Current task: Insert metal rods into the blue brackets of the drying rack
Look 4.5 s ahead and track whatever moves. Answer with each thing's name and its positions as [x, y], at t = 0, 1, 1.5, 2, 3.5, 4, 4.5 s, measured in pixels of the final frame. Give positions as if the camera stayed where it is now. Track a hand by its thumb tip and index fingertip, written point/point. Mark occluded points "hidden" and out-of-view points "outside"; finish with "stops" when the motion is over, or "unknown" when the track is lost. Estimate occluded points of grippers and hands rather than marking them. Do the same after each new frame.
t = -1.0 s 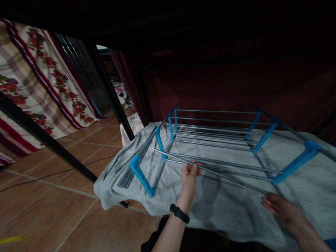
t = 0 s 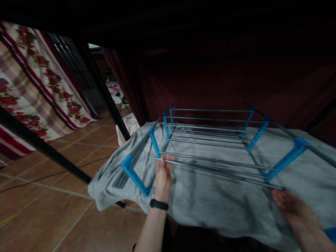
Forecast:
gray metal rod: [213, 172] [216, 174] [214, 171] [205, 166] [176, 139] [179, 135] [196, 119]
left hand: [164, 157]/[165, 156] [158, 159]/[160, 157] [162, 154]/[163, 153] [170, 149]/[169, 147] [196, 161]/[191, 155] [188, 160]/[186, 154] [188, 164]/[186, 158]

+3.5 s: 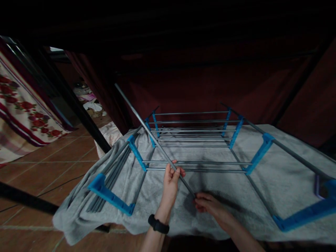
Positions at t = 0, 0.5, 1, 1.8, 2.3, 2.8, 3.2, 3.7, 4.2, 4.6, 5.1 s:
gray metal rod: [159, 146] [161, 142] [177, 125] [188, 167] [187, 178] [199, 180] [208, 180] [210, 182] [210, 181] [209, 181] [205, 179]
left hand: [179, 168]/[175, 162] [172, 168]/[170, 162] [172, 173]/[171, 165] [168, 180]/[168, 179] [168, 184]/[172, 182] [164, 185]/[169, 186] [156, 185]/[164, 184] [158, 185]/[163, 182] [158, 187]/[163, 182] [157, 185]/[161, 182] [154, 184]/[156, 181]
right hand: [195, 199]/[195, 198] [199, 193]/[197, 191] [209, 181]/[207, 180] [224, 174]/[223, 172] [235, 170]/[234, 168] [244, 175]/[245, 174] [253, 180]/[254, 177] [258, 188]/[257, 179] [258, 186]/[258, 178] [258, 185]/[258, 177] [255, 179]/[255, 177]

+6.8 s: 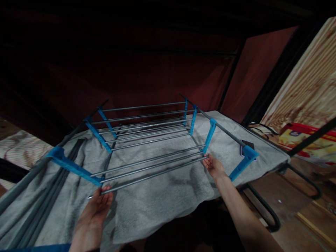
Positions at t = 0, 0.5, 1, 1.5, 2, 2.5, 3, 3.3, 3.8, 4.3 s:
gray metal rod: [158, 174] [161, 172] [160, 172] [160, 172] [165, 172] [165, 172] [162, 172] [162, 171] stops
left hand: [105, 191]/[103, 188] [109, 189]/[108, 186] [124, 186]/[122, 182] [128, 186]/[125, 182] [130, 185]/[124, 186] [132, 184]/[127, 184] [127, 181]/[124, 183] [117, 180]/[121, 178] [117, 181]/[117, 179] [115, 181]/[116, 179]
right hand: [208, 156]/[209, 155] [202, 158]/[203, 155] [196, 159]/[197, 157] [194, 160]/[196, 159] [195, 162]/[195, 160] [194, 163]/[194, 161] [197, 163]/[197, 160] [198, 163]/[197, 160] [199, 162]/[198, 159] [200, 162]/[200, 160]

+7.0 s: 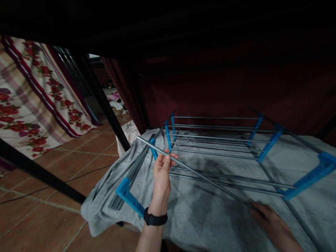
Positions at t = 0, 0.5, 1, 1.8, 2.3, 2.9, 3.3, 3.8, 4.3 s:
gray metal rod: [191, 170] [184, 165] [184, 161] [186, 164] [183, 168] [190, 177] [196, 182] [199, 180] [193, 168]
left hand: [171, 154]/[169, 151] [184, 159]/[178, 155] [192, 162]/[186, 157] [193, 163]/[187, 158] [181, 158]/[177, 155] [164, 153]/[162, 151] [152, 151]/[156, 149] [154, 151]/[156, 150] [180, 156]/[179, 153]
right hand: [251, 211]/[251, 205] [232, 218]/[228, 213] [226, 220]/[219, 213] [225, 222]/[225, 223] [232, 225]/[233, 226] unknown

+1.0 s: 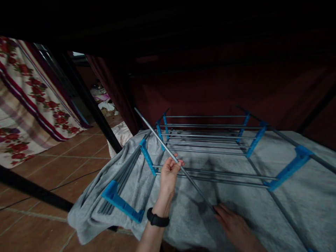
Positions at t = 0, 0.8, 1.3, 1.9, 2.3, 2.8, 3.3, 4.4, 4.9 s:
gray metal rod: [176, 160] [178, 163] [175, 168] [181, 176] [188, 180] [190, 178] [184, 167] [199, 143] [200, 134]
left hand: [182, 161]/[178, 156] [183, 162]/[179, 158] [172, 158]/[168, 155] [153, 153]/[152, 151] [141, 152]/[145, 150] [142, 152]/[146, 151] [170, 155]/[170, 153] [218, 185]/[214, 181] [211, 182]/[208, 177]
right hand: [217, 215]/[211, 209] [216, 217]/[216, 218] [223, 219]/[224, 220] unknown

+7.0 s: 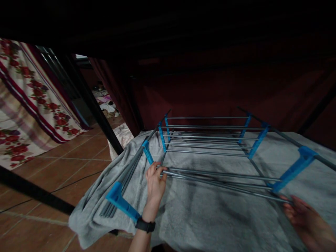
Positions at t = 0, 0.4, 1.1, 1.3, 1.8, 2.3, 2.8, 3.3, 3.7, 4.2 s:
gray metal rod: [218, 184] [216, 182] [212, 179] [208, 176] [205, 175] [198, 171] [187, 168] [184, 168] [180, 169] [178, 167]
left hand: [164, 174]/[167, 171] [161, 164]/[157, 159] [163, 159]/[162, 157] [167, 159]/[165, 156] [172, 160]/[169, 156] [177, 160]/[174, 157] [176, 160]/[173, 157] [180, 161]/[176, 156] [180, 164]/[177, 160] [182, 163]/[178, 159]

